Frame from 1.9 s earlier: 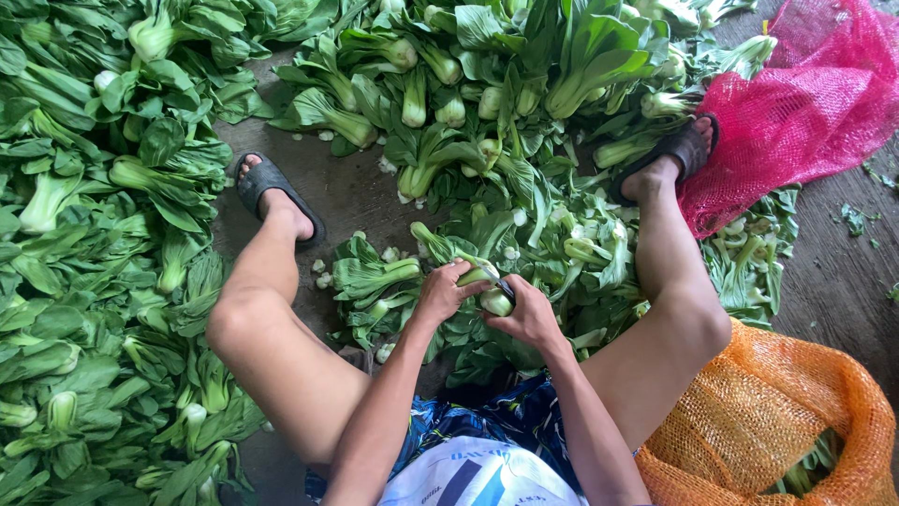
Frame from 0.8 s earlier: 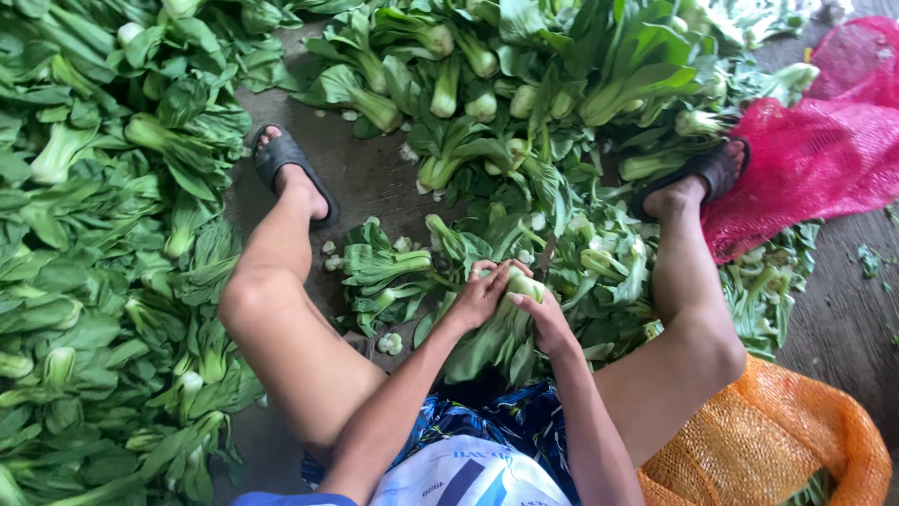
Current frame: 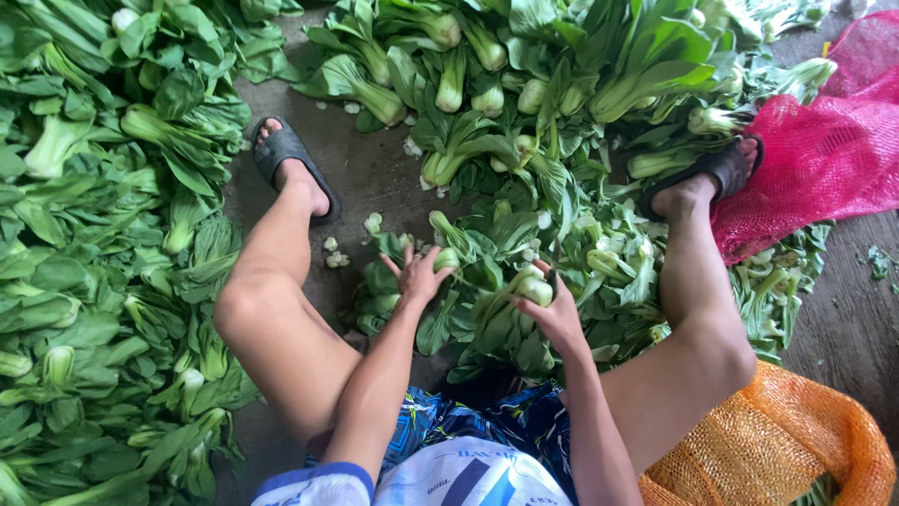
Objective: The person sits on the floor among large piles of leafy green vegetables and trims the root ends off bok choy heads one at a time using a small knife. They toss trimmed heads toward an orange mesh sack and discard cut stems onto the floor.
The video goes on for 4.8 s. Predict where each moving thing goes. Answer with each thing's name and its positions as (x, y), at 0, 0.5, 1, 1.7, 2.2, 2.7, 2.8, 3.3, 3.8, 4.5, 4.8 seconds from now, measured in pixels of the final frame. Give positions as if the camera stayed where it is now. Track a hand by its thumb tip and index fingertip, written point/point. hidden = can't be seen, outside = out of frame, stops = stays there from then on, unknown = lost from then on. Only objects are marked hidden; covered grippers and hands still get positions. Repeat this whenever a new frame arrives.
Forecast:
small black-handled knife: (552, 278) (531, 287) (522, 288) (513, 292) (518, 295) (551, 273) (550, 274) (551, 278) (583, 263) (624, 243) (617, 276)
small bok choy head: (531, 302) (515, 300) (510, 304) (504, 309) (509, 309) (528, 302) (527, 302) (531, 295) (557, 284) (586, 275) (542, 281)
small bok choy head: (515, 294) (513, 284) (508, 290) hidden hidden (518, 294) (516, 294) (523, 280) (547, 278) (576, 273) (537, 276)
leafy bok choy head: (427, 264) (488, 273) (485, 273) (493, 280) (498, 288) (494, 293) (493, 292) (496, 295) (518, 292) (545, 288) (510, 297)
left hand: (460, 264)/(444, 239) (496, 289)/(480, 257) (499, 290)/(476, 258) (506, 295)/(486, 261) (507, 306)/(496, 275) (497, 273)/(505, 265) (499, 271)/(502, 253) (489, 253)/(491, 247) (532, 294)/(522, 273) (581, 314)/(579, 285) (542, 287)/(540, 258)
right hand: (515, 300)/(532, 260) (502, 314)/(525, 267) (499, 321)/(519, 272) (495, 324)/(512, 278) (502, 323)/(520, 291) (513, 304)/(523, 271) (513, 304)/(521, 270) (513, 297)/(528, 262) (549, 284)/(547, 268) (596, 249)/(580, 251) (632, 244)/(605, 248)

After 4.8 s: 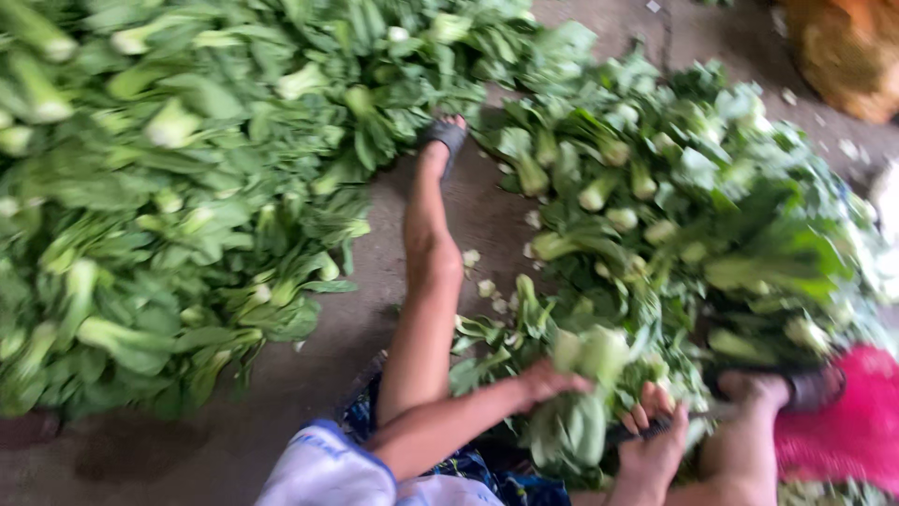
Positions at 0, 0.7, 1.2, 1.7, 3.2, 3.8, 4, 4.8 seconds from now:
small black-handled knife: (660, 424) (621, 399) (590, 388) (554, 332) (518, 369) (544, 376) (535, 364) (583, 306)
small bok choy head: (593, 387) (455, 348) (413, 337) hidden hidden hidden hidden hidden
small bok choy head: (590, 379) (451, 337) (408, 329) hidden hidden hidden hidden hidden
leafy bok choy head: (573, 377) (443, 333) (402, 325) hidden hidden hidden hidden hidden
slender bok choy head: (530, 306) (530, 306) (530, 306) (530, 306) (508, 369) (506, 371) (516, 373) (571, 322)
left hand: (592, 391)/(598, 366) (434, 312)/(457, 312) (381, 304)/(412, 297) (126, 239)/(176, 224) (518, 384)/(511, 367) (513, 384)/(513, 374) (513, 365)/(525, 355) (487, 342)/(493, 361)
right hand: (688, 403)/(660, 392) (626, 381)/(616, 375) (612, 359)/(607, 362) (544, 310)/(543, 305) (541, 368)/(529, 397) (558, 375)/(542, 393) (527, 372)/(519, 372) (560, 314)/(583, 318)

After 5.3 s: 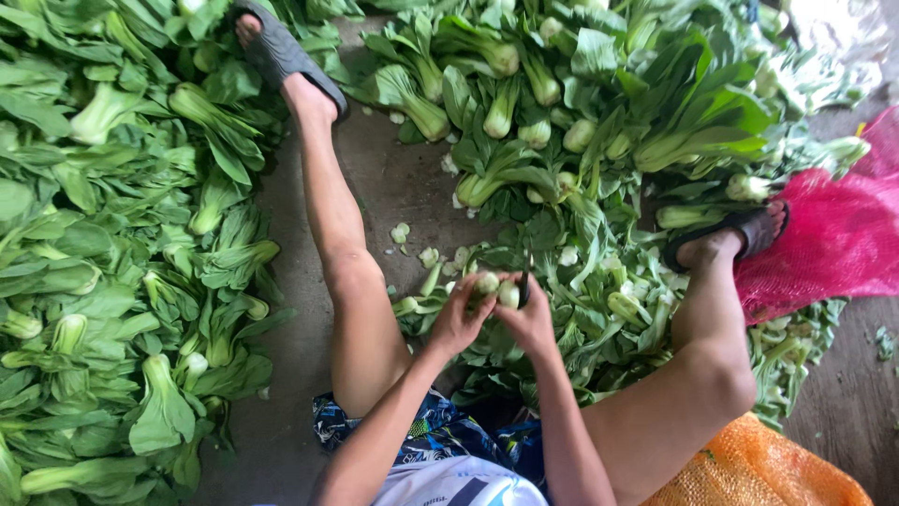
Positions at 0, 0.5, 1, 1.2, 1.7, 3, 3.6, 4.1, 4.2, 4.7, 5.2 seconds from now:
small black-handled knife: (525, 278) (534, 322) (508, 331) (528, 320) (556, 306) (554, 310) (566, 316) (551, 332) (544, 333) (566, 320) (545, 328)
slender bok choy head: (511, 295) (531, 337) (517, 349) (536, 340) (539, 325) (521, 323) hidden hidden hidden hidden hidden
small bok choy head: (485, 287) (491, 313) (500, 323) (493, 330) (512, 323) (495, 320) hidden hidden hidden hidden hidden
large bok choy head: (487, 177) (487, 177) (487, 177) (487, 177) (487, 177) (487, 177) (487, 177) (488, 178) (489, 185) (452, 301) (495, 311)
left hand: (491, 301)/(490, 276) (509, 333)/(492, 306) (512, 343)/(497, 325) (505, 351)/(494, 332) (515, 313)/(509, 307) (517, 345)/(515, 325) (318, 248)/(321, 244) (492, 204)/(458, 165) (492, 210)/(461, 183) (445, 295)/(430, 265) (521, 336)/(490, 274)
right hand: (490, 303)/(503, 284) (520, 351)/(532, 323) (510, 362)/(517, 332) (530, 356)/(542, 322) (521, 331)/(523, 308) (528, 320)/(532, 303) (546, 305)/(536, 288) (529, 330)/(517, 317) (524, 327)/(513, 315) (557, 311)/(553, 317) (566, 324)/(560, 334)

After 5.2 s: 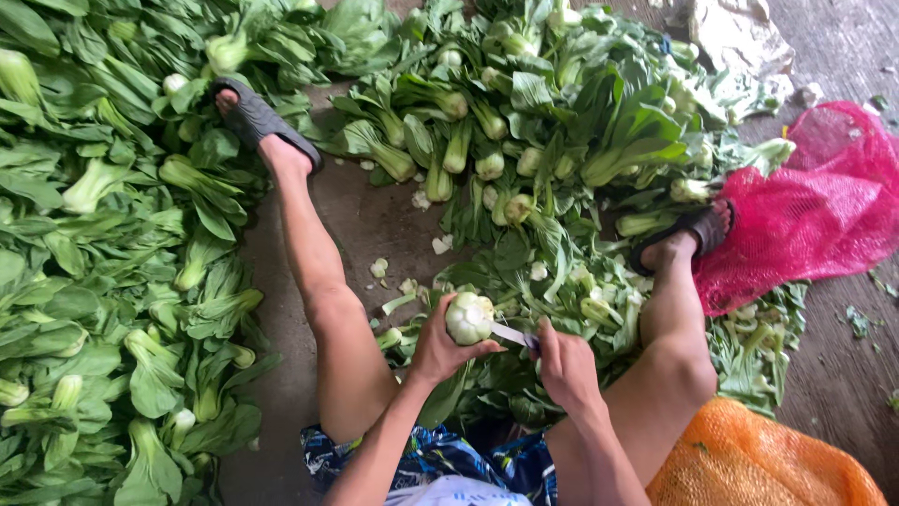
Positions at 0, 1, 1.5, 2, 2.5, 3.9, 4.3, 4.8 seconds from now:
small black-handled knife: (523, 339) (570, 312) (570, 302) (569, 292) (602, 305) (586, 331) (519, 321) (483, 340)
large bok choy head: (468, 323) (485, 361) (558, 373) (491, 341) (283, 114) hidden hidden hidden
plump bok choy head: (457, 148) (457, 148) (457, 148) (457, 148) hidden (432, 271) (454, 308) (467, 319)
left hand: (499, 348)/(465, 294) (503, 399)/(488, 337) (464, 299)/(470, 307) (509, 346)/(521, 334) (236, 203)/(288, 141) (441, 298)/(415, 277) (487, 330)/(451, 285) (490, 340)/(461, 302)
right hand: (541, 332)/(538, 344) (568, 302)/(564, 310) (559, 352)/(556, 331) (558, 307)/(547, 296) (588, 294)/(578, 291) (580, 320)/(566, 318) (537, 318)/(532, 338) (508, 325)/(518, 349)

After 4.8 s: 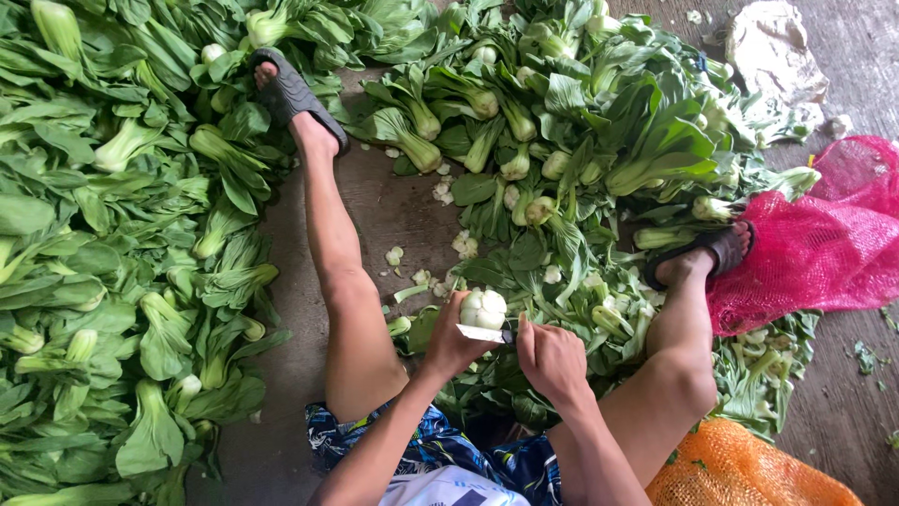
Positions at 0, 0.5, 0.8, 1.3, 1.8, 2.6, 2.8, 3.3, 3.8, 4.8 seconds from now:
small black-handled knife: (494, 336) (503, 340) (503, 340) (545, 331) (593, 308) (653, 334) (615, 323) (506, 324) (501, 327) (594, 304)
plump bok choy head: (482, 313) (495, 320) (493, 319) (497, 325) (560, 355) (602, 365) (576, 329) (507, 334) (501, 342) (550, 351)
large bok choy head: (409, 142) (409, 142) (409, 142) (409, 142) (409, 142) (429, 180) (449, 228) (475, 295) (482, 305) (496, 338)
left hand: (501, 337)/(476, 296) (514, 345)/(487, 302) (512, 346)/(485, 305) (515, 343)/(500, 306) (489, 297)/(495, 305) (451, 203)/(430, 165) (469, 241)/(446, 213) (498, 329)/(470, 281) (504, 336)/(468, 288) (493, 315)/(496, 289)
right hand: (521, 323)/(529, 349) (534, 329)/(538, 354) (534, 333)/(538, 360) (542, 324)/(526, 325) (611, 293)/(604, 279) (667, 238)/(681, 229) (568, 330)/(590, 297) (494, 358)/(516, 310) (492, 358)/(509, 315) (578, 351)/(550, 309)

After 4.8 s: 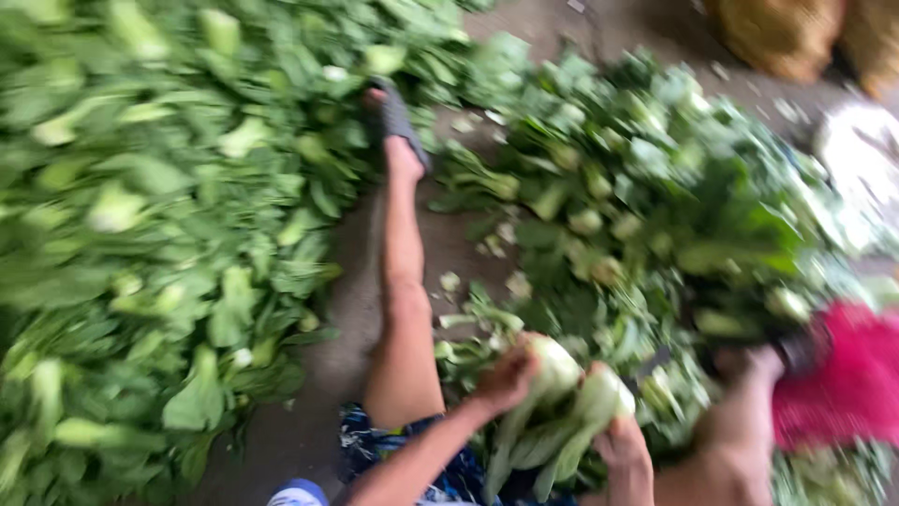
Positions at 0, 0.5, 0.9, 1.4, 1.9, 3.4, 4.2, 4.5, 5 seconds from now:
small black-handled knife: (643, 372) (647, 359) (610, 388) (613, 391) (609, 423) (582, 413) (694, 419) (705, 427) (696, 416)
plump bok choy head: (590, 410) (602, 379) (516, 385) hidden hidden hidden hidden hidden hidden
large bok choy head: (541, 382) (558, 362) (508, 360) hidden hidden hidden hidden hidden hidden
leafy bok choy head: (483, 180) (483, 180) (483, 180) (483, 180) (483, 199) (525, 381) (604, 454) (611, 455) (603, 443)
bok choy head: hidden hidden hidden hidden hidden (582, 259) (582, 259) (587, 266) (530, 308)
left hand: (539, 359)/(545, 335) (569, 357)/(568, 339) (513, 377)/(514, 374) (292, 39)/(303, 7) (487, 205)/(497, 178) (531, 406)/(531, 358) (572, 272)/(562, 280) (592, 258)/(586, 273) (514, 335)/(489, 298)
right hand: (619, 418)/(594, 368) (591, 372)/(580, 345) (609, 368)/(588, 367) (597, 376)/(593, 383) (583, 416)/(581, 416) (592, 393)/(563, 408) (675, 460)/(642, 409) (681, 465)/(651, 414) (637, 451)/(637, 403)

